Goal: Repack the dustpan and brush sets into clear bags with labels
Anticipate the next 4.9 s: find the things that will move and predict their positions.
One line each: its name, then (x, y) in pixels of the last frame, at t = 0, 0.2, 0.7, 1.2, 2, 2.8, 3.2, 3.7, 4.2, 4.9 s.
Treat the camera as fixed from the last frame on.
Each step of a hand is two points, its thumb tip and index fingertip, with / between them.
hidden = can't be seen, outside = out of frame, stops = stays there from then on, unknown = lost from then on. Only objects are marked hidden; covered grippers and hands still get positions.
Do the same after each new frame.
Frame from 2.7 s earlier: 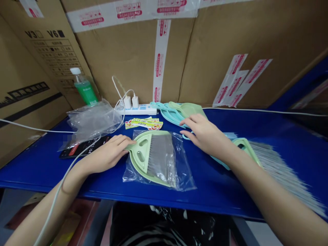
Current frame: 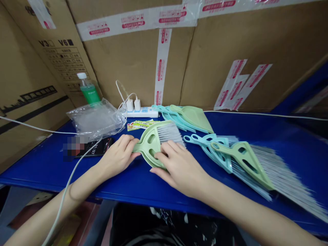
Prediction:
green dustpan: (158, 142) (159, 141) (167, 112) (201, 111) (192, 116) (184, 114) (180, 114) (181, 113) (184, 113) (182, 113)
green hand brush: (159, 142) (160, 142) (184, 137) (191, 141) (192, 138) (191, 137) (190, 136) (252, 142) (252, 148) (262, 145)
green hand brush: (250, 163) (250, 163) (250, 163) (250, 163) (250, 163) (250, 163) (250, 163) (250, 163) (250, 163) (265, 150)
left hand: (140, 152)/(140, 143) (143, 152)/(142, 142) (145, 122)/(147, 115) (182, 106)/(182, 102) (178, 110)/(181, 106) (170, 107)/(174, 104) (166, 107)/(170, 103) (166, 108)/(170, 103) (171, 123)/(178, 121) (160, 161)/(170, 161)
right hand: (150, 167)/(156, 161) (150, 166)/(157, 161) (168, 143)/(174, 144) (172, 148)/(174, 150) (175, 145)/(177, 148) (176, 142)/(178, 146) (175, 141)/(179, 145) (237, 149)/(244, 156) (241, 155)/(246, 156) (252, 148)/(259, 154)

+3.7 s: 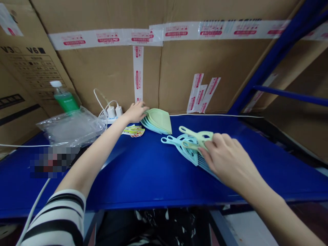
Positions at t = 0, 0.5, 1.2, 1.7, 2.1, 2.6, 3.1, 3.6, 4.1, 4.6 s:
green hand brush: (208, 139) (210, 144) (216, 141) (213, 144) (195, 141) (195, 139) (193, 139) (190, 138) (191, 135) (185, 134)
green hand brush: (201, 148) (201, 148) (212, 145) (207, 149) (188, 146) (189, 145) (187, 144) (184, 143) (188, 142) (182, 140)
left hand: (145, 114)/(149, 110) (148, 128)/(155, 126) (137, 164)/(147, 163) (138, 169)/(146, 168) (138, 169)/(146, 168) (139, 171)/(147, 170) (139, 171)/(146, 170) (140, 172)/(145, 171) stops
right hand: (198, 146)/(204, 151) (204, 151)/(207, 151) (209, 144)/(215, 148) (207, 150)/(213, 156) (187, 148)/(192, 152) (186, 147)/(193, 151) (181, 149)/(190, 149) (182, 150)/(188, 152) (183, 147)/(195, 153) (174, 146)/(185, 148)

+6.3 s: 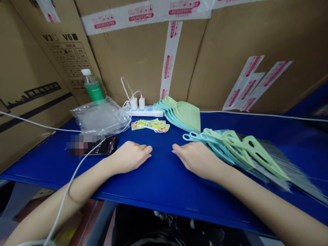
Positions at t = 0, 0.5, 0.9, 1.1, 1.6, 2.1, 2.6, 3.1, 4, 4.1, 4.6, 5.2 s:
green hand brush: (262, 156) (262, 156) (262, 156) (262, 156) (262, 156) (262, 156) (262, 156) (262, 156) (262, 156) (262, 156) (263, 152) (246, 136)
left hand: (150, 155)/(143, 157) (147, 155)/(141, 157) (148, 155)/(142, 157) (147, 153)/(142, 157) (148, 153)/(144, 156) (139, 147)/(136, 150) (133, 145)/(133, 148) (134, 145)/(133, 148) (136, 144)/(134, 144) (135, 144)/(134, 144) (135, 143)/(134, 144) (147, 140)/(150, 139)
right hand: (174, 151)/(178, 156) (176, 151)/(184, 160) (176, 150)/(182, 158) (176, 148)/(183, 157) (179, 150)/(179, 150) (179, 150)/(180, 153) (179, 151)/(181, 154) (201, 137)/(184, 134) (229, 141)/(227, 134) (228, 142)/(227, 137) (229, 130)/(235, 132) (207, 125)/(201, 127)

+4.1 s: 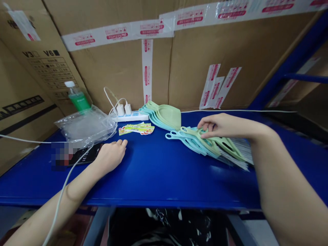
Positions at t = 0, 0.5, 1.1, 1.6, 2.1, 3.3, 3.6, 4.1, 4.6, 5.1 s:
green dustpan: (170, 115) (170, 115) (170, 115) (169, 112) (166, 107) (158, 180) (160, 181) (161, 181) (162, 179) (163, 177)
green hand brush: (231, 146) (229, 143) (215, 131) (200, 126) (204, 124) (167, 162) (167, 163) (165, 173) (163, 172) (161, 171)
left hand: (123, 149)/(122, 149) (122, 148)/(122, 149) (133, 143)/(136, 143) (164, 122)/(164, 124) (162, 120)/(162, 122) (129, 162)/(129, 166) (123, 145)/(124, 153) (129, 147)/(129, 156) (130, 147)/(126, 159) (131, 148)/(130, 159)
right hand: (198, 137)/(198, 133) (199, 127)/(203, 128) (181, 125)/(178, 127) (171, 130)/(170, 131) (172, 127)/(171, 128) (132, 159)/(132, 157) (132, 161)/(132, 158) (142, 161)/(138, 150) (146, 173)/(139, 150) (144, 171)/(138, 147)

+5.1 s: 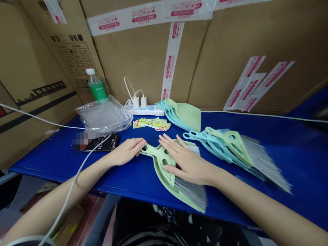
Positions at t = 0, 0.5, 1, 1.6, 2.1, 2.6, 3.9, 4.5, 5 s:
colorful paper label: hidden hidden hidden hidden hidden hidden (177, 136) (186, 150) (192, 172)
left hand: (147, 142)/(144, 152) (151, 145)/(151, 152) (152, 147)/(154, 152) (153, 150)/(153, 153) (152, 151)/(148, 156) (150, 154)/(143, 160) (149, 155)/(139, 162) stops
right hand: (160, 167)/(154, 142) (160, 168)/(153, 142) (161, 169)/(152, 141) (159, 170)/(153, 143) (164, 161)/(157, 140) (173, 142)/(164, 139) (181, 142)/(180, 148) (188, 165)/(202, 175) (189, 185)/(184, 169)

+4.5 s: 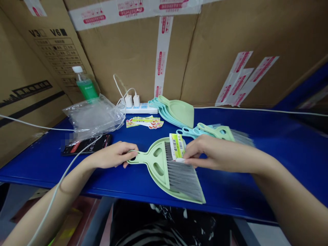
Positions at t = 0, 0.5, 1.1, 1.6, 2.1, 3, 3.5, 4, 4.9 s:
colorful paper label: (178, 148) (184, 169) stops
right hand: (180, 162)/(193, 171) (181, 183)/(176, 166) (181, 191)/(167, 144) (173, 167)/(165, 138) (169, 157)/(163, 140) (167, 156)/(162, 141) (167, 157)/(162, 140) stops

